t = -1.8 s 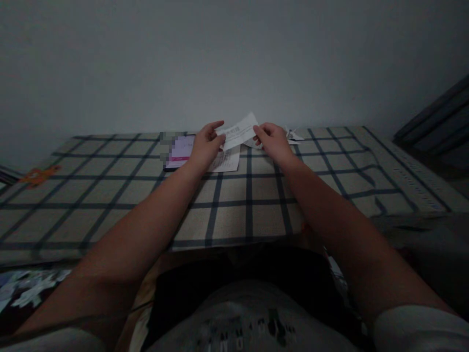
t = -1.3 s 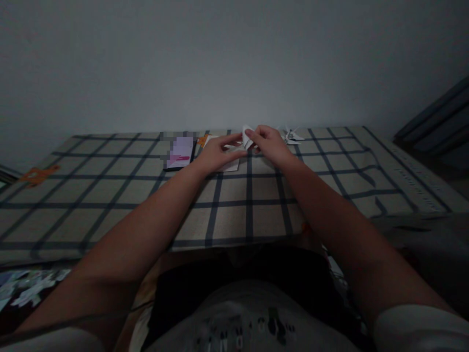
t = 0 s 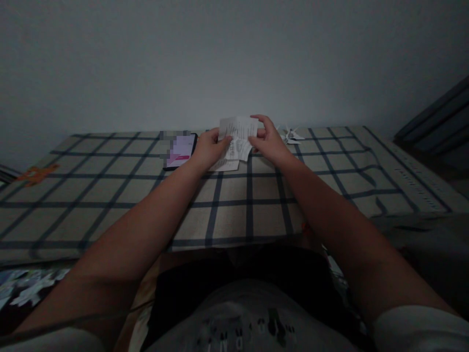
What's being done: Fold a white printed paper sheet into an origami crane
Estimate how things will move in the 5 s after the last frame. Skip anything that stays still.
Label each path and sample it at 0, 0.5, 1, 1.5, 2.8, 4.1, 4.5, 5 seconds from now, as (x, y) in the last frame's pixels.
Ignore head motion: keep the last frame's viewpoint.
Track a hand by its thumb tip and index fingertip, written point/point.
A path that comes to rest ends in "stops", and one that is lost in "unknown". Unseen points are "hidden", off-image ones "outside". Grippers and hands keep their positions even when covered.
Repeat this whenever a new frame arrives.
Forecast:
white printed paper sheet: (239, 136) (239, 129) (235, 125) (237, 127) (237, 128) (241, 123) (242, 124) (238, 126)
left hand: (233, 139)/(233, 136) (226, 138)/(229, 129) (221, 128)/(226, 128) (240, 136)/(240, 137) (239, 139)/(235, 138) (233, 121)/(234, 137) (235, 134)/(233, 140) (238, 137)/(233, 140)
right hand: (245, 136)/(248, 120) (252, 128)/(253, 122) (246, 134)/(247, 135) (246, 131)/(254, 140) (245, 134)/(247, 137) (249, 127)/(250, 132) (248, 129)/(250, 134) (247, 132)/(251, 138)

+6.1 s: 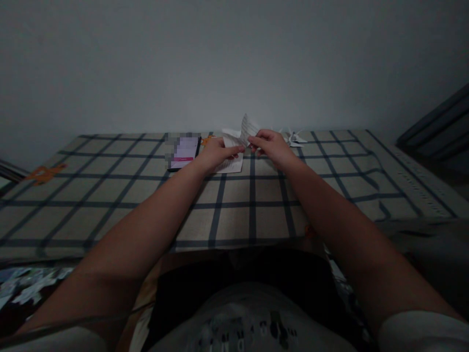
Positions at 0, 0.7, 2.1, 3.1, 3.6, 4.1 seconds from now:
white printed paper sheet: (243, 133) (241, 133) (239, 143) (238, 140) (240, 141) (241, 143)
right hand: (245, 137)/(253, 144) (245, 143)/(248, 148) (247, 154)/(245, 155) (246, 150)/(249, 150) (246, 146)/(247, 148) (243, 149)/(246, 152)

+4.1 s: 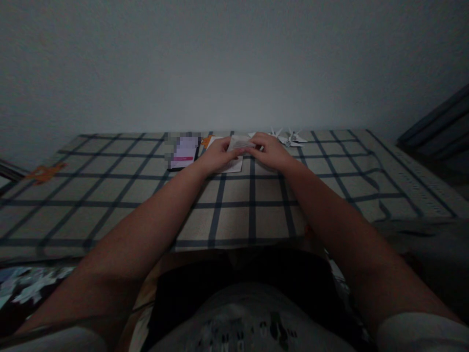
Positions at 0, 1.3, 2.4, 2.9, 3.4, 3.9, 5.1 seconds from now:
left hand: (247, 150)/(244, 149) (248, 149)/(246, 144) (247, 149)/(244, 149) (246, 149)/(244, 147) (249, 149)/(244, 159) unknown
right hand: (243, 149)/(246, 152) (246, 144)/(246, 145) (245, 143)/(245, 145) (251, 134)/(253, 136) (254, 129)/(256, 133) (250, 132)/(253, 135) (241, 141)/(248, 147)

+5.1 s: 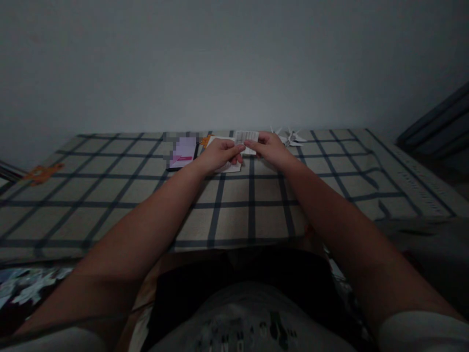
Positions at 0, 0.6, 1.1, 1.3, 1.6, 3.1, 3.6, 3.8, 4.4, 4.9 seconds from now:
white printed paper sheet: (246, 141) (246, 143) (239, 140) (243, 138) (241, 136) (241, 136) (235, 148) (233, 170) (229, 177) (229, 162)
left hand: (247, 147)/(240, 161) (247, 145)/(242, 157) (238, 132)/(233, 144) (241, 134)/(237, 143) (244, 141)/(237, 150) (240, 138)/(239, 144) (240, 140)/(240, 140) (240, 140)/(243, 143) (234, 137)/(235, 138) (234, 132)/(237, 140)
right hand: (240, 140)/(247, 147) (244, 131)/(253, 149) (240, 142)/(249, 155) (243, 144)/(250, 154) (243, 143)/(247, 152) (245, 139)/(249, 142) (241, 149)/(242, 144) (239, 152)/(240, 147) (233, 176)/(223, 163) (231, 162)/(237, 161)

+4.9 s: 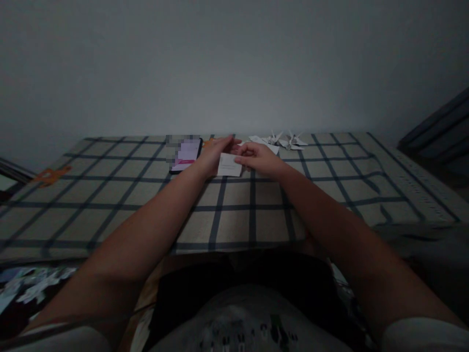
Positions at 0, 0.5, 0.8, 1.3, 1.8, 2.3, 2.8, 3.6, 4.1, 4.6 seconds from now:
white printed paper sheet: (230, 165) (239, 141) (238, 143) (242, 144) (236, 148) (239, 142) (238, 148) (241, 151) (240, 152) (237, 150)
left hand: (235, 135)/(238, 142) (240, 144)/(241, 143) (244, 146)/(243, 138) (248, 147)/(241, 129) (237, 148)/(236, 131) (246, 143)/(243, 130) (242, 154)/(238, 131) (245, 150)/(243, 139) (246, 152)/(242, 135) (243, 148)/(238, 133)
right hand: (232, 165)/(237, 163) (246, 139)/(248, 132) (240, 155)/(238, 136) (244, 151)/(239, 142) (243, 153)/(235, 149) (246, 149)/(236, 139) (244, 146)/(238, 142) (246, 145)/(238, 142) (244, 148)/(238, 145) (244, 150)/(238, 144)

